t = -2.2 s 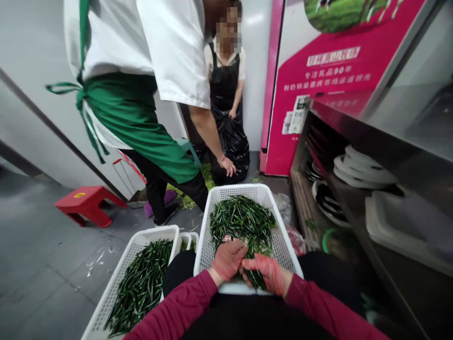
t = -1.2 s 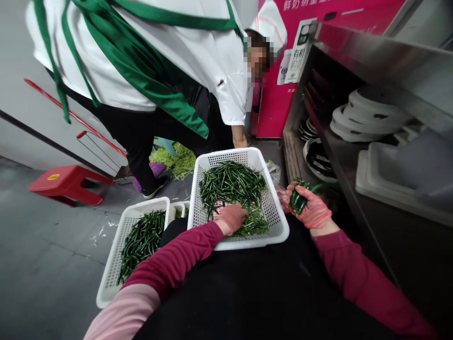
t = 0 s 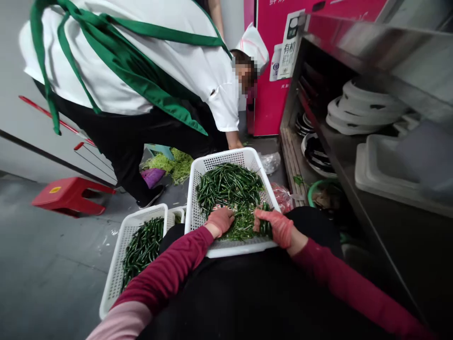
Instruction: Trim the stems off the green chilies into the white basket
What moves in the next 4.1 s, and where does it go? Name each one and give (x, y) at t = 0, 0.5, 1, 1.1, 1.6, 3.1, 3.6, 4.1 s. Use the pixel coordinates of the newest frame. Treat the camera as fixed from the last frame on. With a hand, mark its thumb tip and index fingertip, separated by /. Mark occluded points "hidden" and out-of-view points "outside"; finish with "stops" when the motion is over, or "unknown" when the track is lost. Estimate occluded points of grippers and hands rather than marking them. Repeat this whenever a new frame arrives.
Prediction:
bunch of green chilies: (265, 222) (244, 223) (251, 222) (256, 223) (248, 234) hidden (248, 232) (251, 229)
left hand: (236, 219)/(234, 222) (241, 225)/(234, 230) (236, 208)/(233, 213) (237, 213)/(234, 219) (243, 236)/(242, 237) (235, 220)/(239, 208) (238, 230)/(238, 232) (228, 226)/(226, 230)
right hand: (255, 211)/(257, 213) (238, 223)/(240, 220) (243, 214)/(246, 212) (245, 211)/(247, 210) (238, 224)/(240, 218) unknown

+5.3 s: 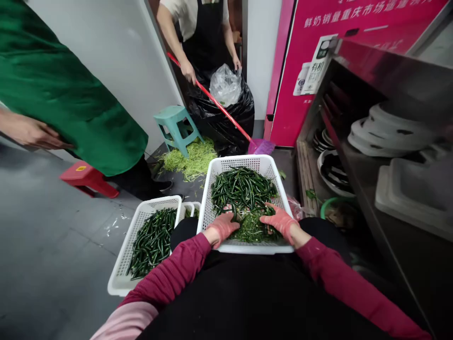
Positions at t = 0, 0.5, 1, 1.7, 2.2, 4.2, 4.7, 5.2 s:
bunch of green chilies: (270, 223) (255, 228) (276, 227) (273, 227) (271, 228) hidden hidden hidden
left hand: (241, 224)/(241, 223) (253, 230)/(246, 234) (242, 230)/(237, 226) (257, 217)/(252, 224) (247, 215)/(246, 219) unknown
right hand: (257, 218)/(259, 206) (253, 223)/(254, 217) (267, 213)/(266, 215) (264, 216)/(263, 214) (263, 217)/(262, 216) (261, 199)/(260, 194) unknown

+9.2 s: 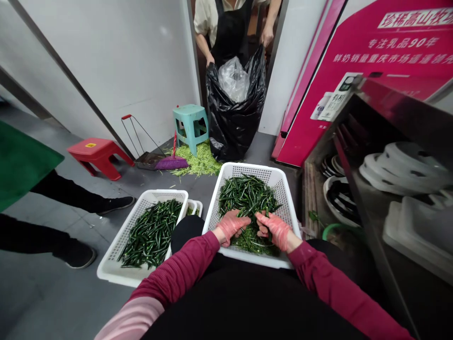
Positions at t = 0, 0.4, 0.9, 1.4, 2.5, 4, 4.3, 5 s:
bunch of green chilies: (264, 221) (264, 220) (268, 213) (253, 220) (262, 228) (257, 232) (261, 237) (276, 232)
left hand: (250, 221)/(247, 224) (252, 222)/(248, 228) (250, 220)/(246, 223) (252, 213)/(251, 222) (242, 199)/(242, 205) (255, 212)/(260, 216) (255, 216)/(254, 222) (257, 206)/(252, 208)
right hand: (253, 214)/(259, 218) (261, 207)/(263, 213) (260, 213)/(260, 216) (243, 225)/(246, 222) (252, 217)/(254, 219) (246, 224)/(248, 225) (251, 225)/(251, 230) (269, 219)/(269, 222)

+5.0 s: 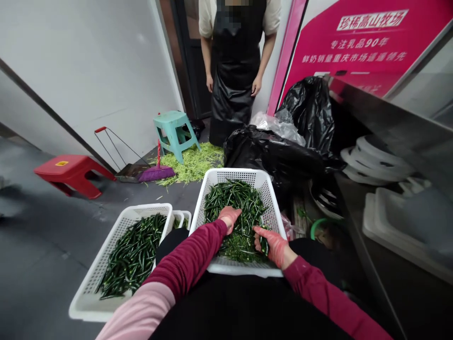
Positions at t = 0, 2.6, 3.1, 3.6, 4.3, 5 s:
bunch of green chilies: (263, 242) (264, 245) (259, 245) (272, 247) (273, 232) (264, 252)
left hand: (243, 214)/(239, 217) (239, 237)/(234, 237) (218, 240)/(224, 233) (234, 251)/(231, 249) (254, 239)/(251, 245) (250, 235)/(248, 236)
right hand: (254, 229)/(255, 231) (258, 233)/(260, 232) (251, 235)/(252, 233) (262, 236)/(260, 231) (265, 231)/(266, 225) (253, 244)/(251, 237)

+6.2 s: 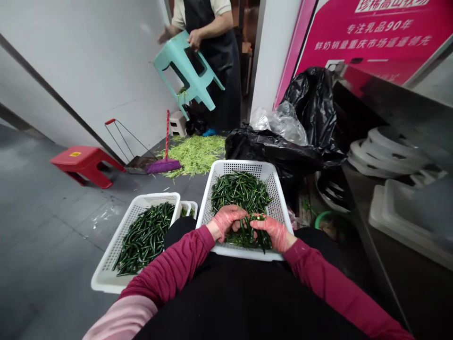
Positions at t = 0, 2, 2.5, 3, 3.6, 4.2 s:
green chili: hidden hidden hidden (259, 203) (301, 209) (258, 232)
left hand: (247, 214)/(248, 218) (230, 242)/(227, 246) (248, 220)/(245, 221) (255, 214)/(252, 219) (262, 227)/(266, 227) (258, 229)/(253, 237)

